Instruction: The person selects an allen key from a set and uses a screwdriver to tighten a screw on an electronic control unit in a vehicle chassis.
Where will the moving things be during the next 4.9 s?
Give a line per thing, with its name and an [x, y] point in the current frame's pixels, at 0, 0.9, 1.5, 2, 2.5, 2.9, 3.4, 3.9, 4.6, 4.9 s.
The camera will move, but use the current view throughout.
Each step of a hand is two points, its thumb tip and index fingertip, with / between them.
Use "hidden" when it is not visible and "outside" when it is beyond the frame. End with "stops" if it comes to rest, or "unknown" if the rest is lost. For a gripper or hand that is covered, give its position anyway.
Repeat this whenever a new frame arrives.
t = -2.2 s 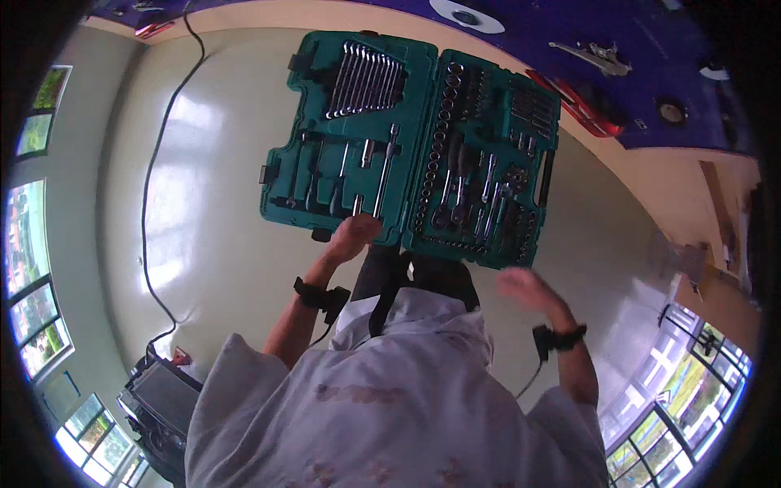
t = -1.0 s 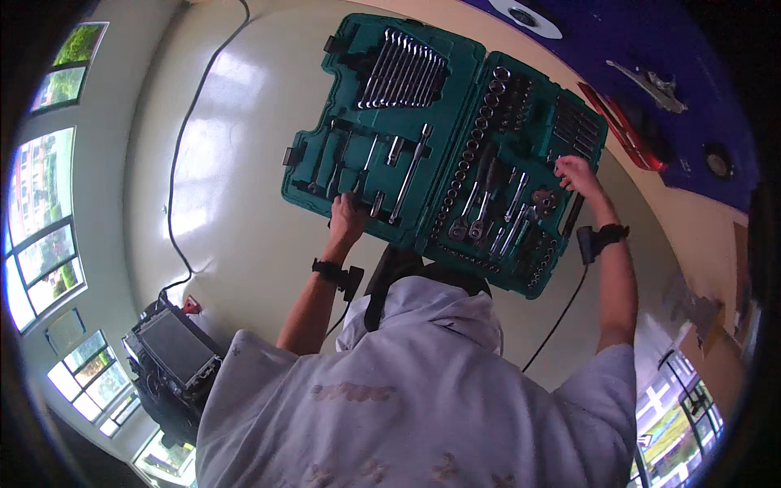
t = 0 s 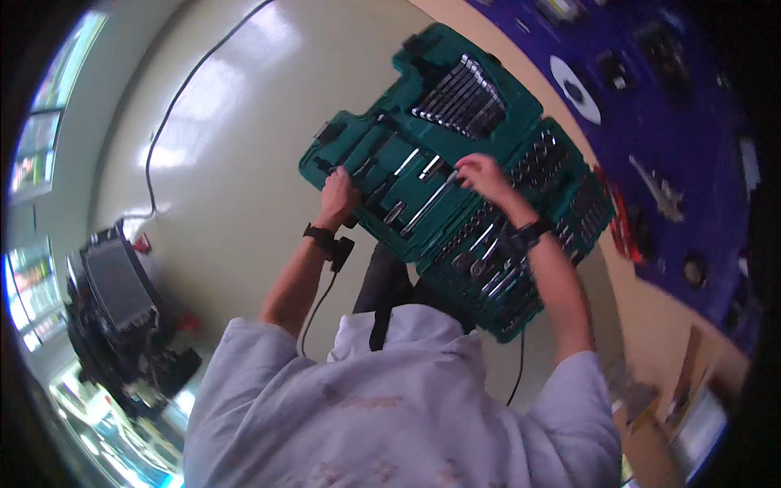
green-handled screwdriver: [389, 182] [389, 182] [377, 175] [378, 180] [397, 160] [373, 207] [253, 388] [210, 423] [190, 432] [176, 427]
left hand: [356, 183]/[346, 173] [380, 169]/[360, 165] [370, 177]/[354, 175] [369, 178]/[357, 178] [389, 174]/[380, 175] [355, 258]/[358, 251] [281, 409]/[287, 401] [251, 452]/[254, 450] [201, 455]/[203, 454] [187, 455]/[188, 454]
right hand: [461, 167]/[457, 163] [390, 205]/[389, 199] [376, 154]/[387, 178] [370, 151]/[379, 169] [391, 152]/[394, 164] [370, 218]/[371, 222] [270, 383]/[278, 379] [220, 420]/[223, 416] [194, 428]/[196, 425] [179, 423]/[182, 422]

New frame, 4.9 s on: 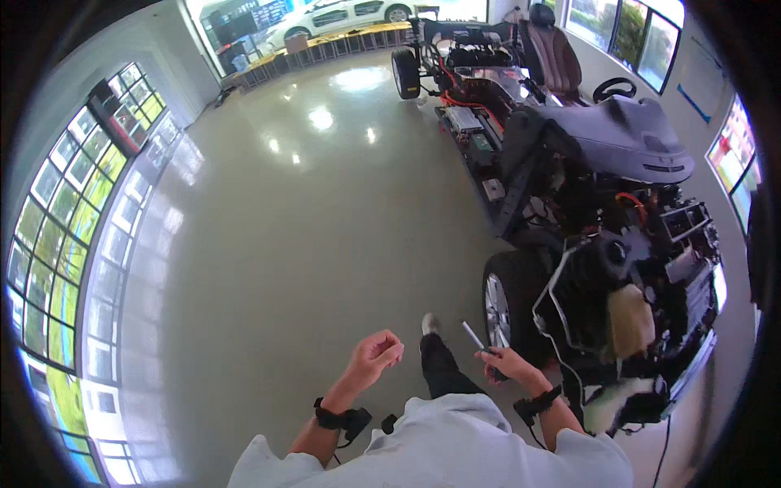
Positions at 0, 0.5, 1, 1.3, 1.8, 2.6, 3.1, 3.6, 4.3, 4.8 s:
green-handled screwdriver: [487, 351] [381, 169] [404, 98] [408, 96] [424, 82] [452, 114] [454, 111] [454, 111] stops
left hand: [397, 342]/[396, 348] [349, 173]/[351, 176] [390, 97]/[390, 99] [393, 93]/[393, 95] [414, 81]/[413, 82] [449, 114]/[451, 117] [452, 111]/[453, 113] [452, 111]/[453, 112] [449, 109]/[448, 112] [432, 108]/[433, 110]
right hand: [481, 353]/[476, 357] [387, 166]/[387, 176] [407, 100]/[405, 106] [412, 93]/[410, 98] [430, 78]/[429, 81] [449, 103]/[457, 111] [454, 101]/[459, 108] stops

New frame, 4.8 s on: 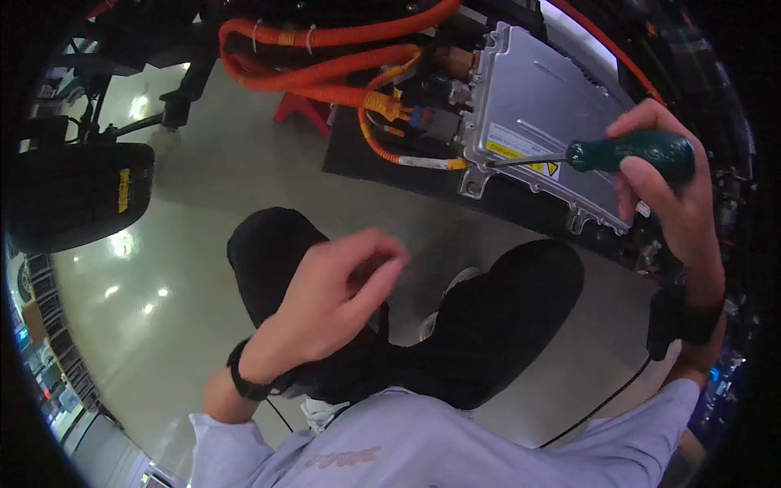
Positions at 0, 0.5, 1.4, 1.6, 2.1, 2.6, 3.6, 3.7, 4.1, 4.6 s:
green-handled screwdriver: [583, 155] [581, 149] [604, 130] [598, 140] [600, 147] [600, 137] [591, 133] [598, 137] [598, 128] [615, 152]
left hand: [395, 266]/[397, 256] [496, 205]/[510, 163] [607, 174]/[605, 137] [593, 171]/[616, 140] [595, 181]/[608, 148] [592, 160]/[595, 134] [585, 156]/[592, 122] [586, 164]/[596, 130] [583, 157]/[592, 119] [600, 188]/[603, 134]
right hand: [625, 154]/[615, 131] [618, 131]/[602, 114] [600, 133]/[619, 122] [602, 135]/[622, 119] [638, 161]/[627, 99] [646, 126]/[635, 75] [654, 141]/[642, 95] [662, 140]/[651, 92] [655, 136]/[658, 88] [634, 153]/[647, 69]

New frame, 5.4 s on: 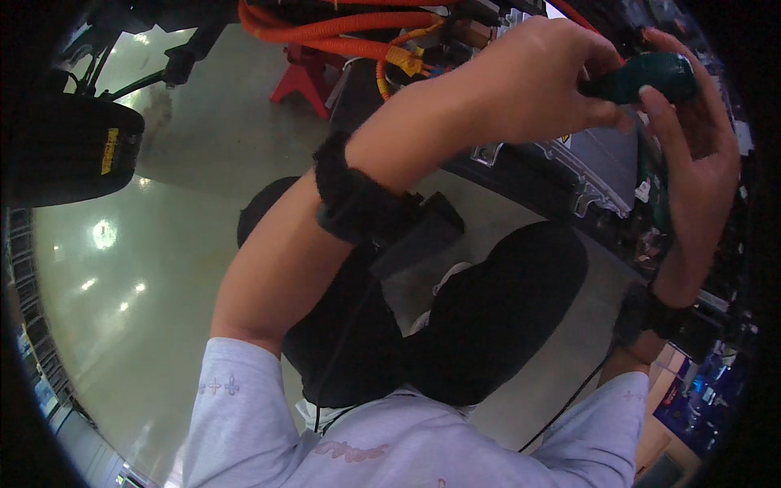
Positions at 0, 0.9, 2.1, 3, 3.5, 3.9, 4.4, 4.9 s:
green-handled screwdriver: [604, 88] [611, 95] [618, 81] [678, 185] [680, 186] [685, 184] [681, 164] [679, 148]
left hand: [622, 112]/[614, 74] [598, 116]/[598, 78] [596, 104]/[600, 74] [650, 208]/[659, 155] [652, 204]/[654, 158] [653, 202]/[659, 158] [649, 180]/[656, 145] [643, 157]/[649, 136]
right hand: [654, 92]/[654, 44] [635, 94]/[655, 29] [633, 56]/[646, 21] [701, 196]/[711, 171] [697, 196]/[708, 171] [698, 194]/[711, 168] [697, 172]/[707, 133] [696, 152]/[702, 113]

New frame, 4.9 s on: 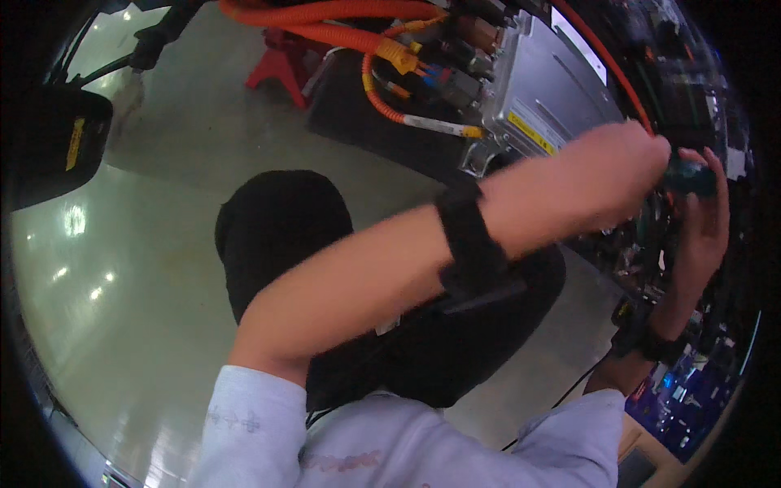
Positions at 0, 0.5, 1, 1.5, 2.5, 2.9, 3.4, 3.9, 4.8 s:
green-handled screwdriver: [671, 174] [653, 153] [652, 164] [650, 187] [648, 170] [649, 183] [636, 188] [638, 189] [642, 209]
left hand: [633, 178]/[642, 157] [628, 157]/[644, 145] [628, 167]/[645, 149] [630, 206]/[628, 184] [635, 182]/[632, 157] [629, 194]/[637, 171] [606, 122]/[600, 112] [600, 106]/[590, 107] [606, 99]/[608, 85]
right hand: [688, 181]/[700, 143] [686, 162]/[695, 116] [682, 165]/[697, 128] [684, 208]/[691, 172] [680, 135]/[683, 145] [679, 164]/[678, 158] [654, 205]/[661, 168] [662, 212]/[652, 165] [656, 228]/[657, 189]

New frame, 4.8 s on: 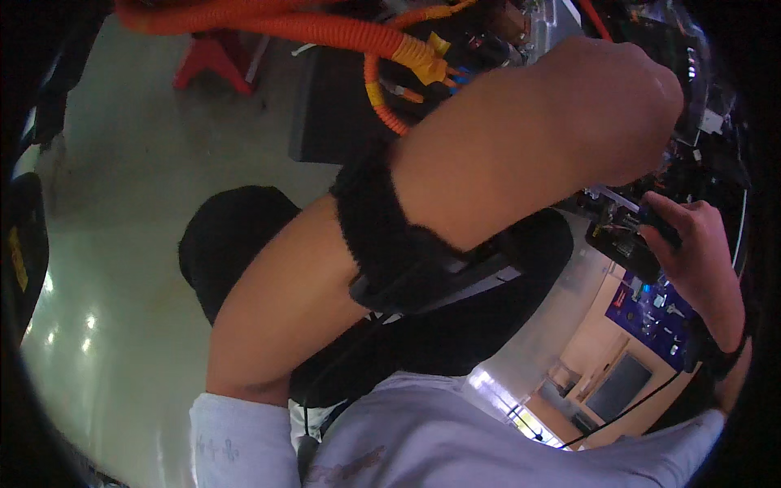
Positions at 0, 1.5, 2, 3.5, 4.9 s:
green-handled screwdriver: [647, 213] [665, 200] [678, 213] [674, 180] [671, 194]
left hand: [651, 143]/[651, 122] [641, 189]/[637, 172] [660, 232]/[673, 202] [660, 192]/[673, 164] [649, 198]/[657, 174]
right hand: [657, 233]/[662, 199] [672, 204]/[681, 187] [681, 217]/[694, 187] [704, 193]/[710, 160] [697, 204]/[715, 169]

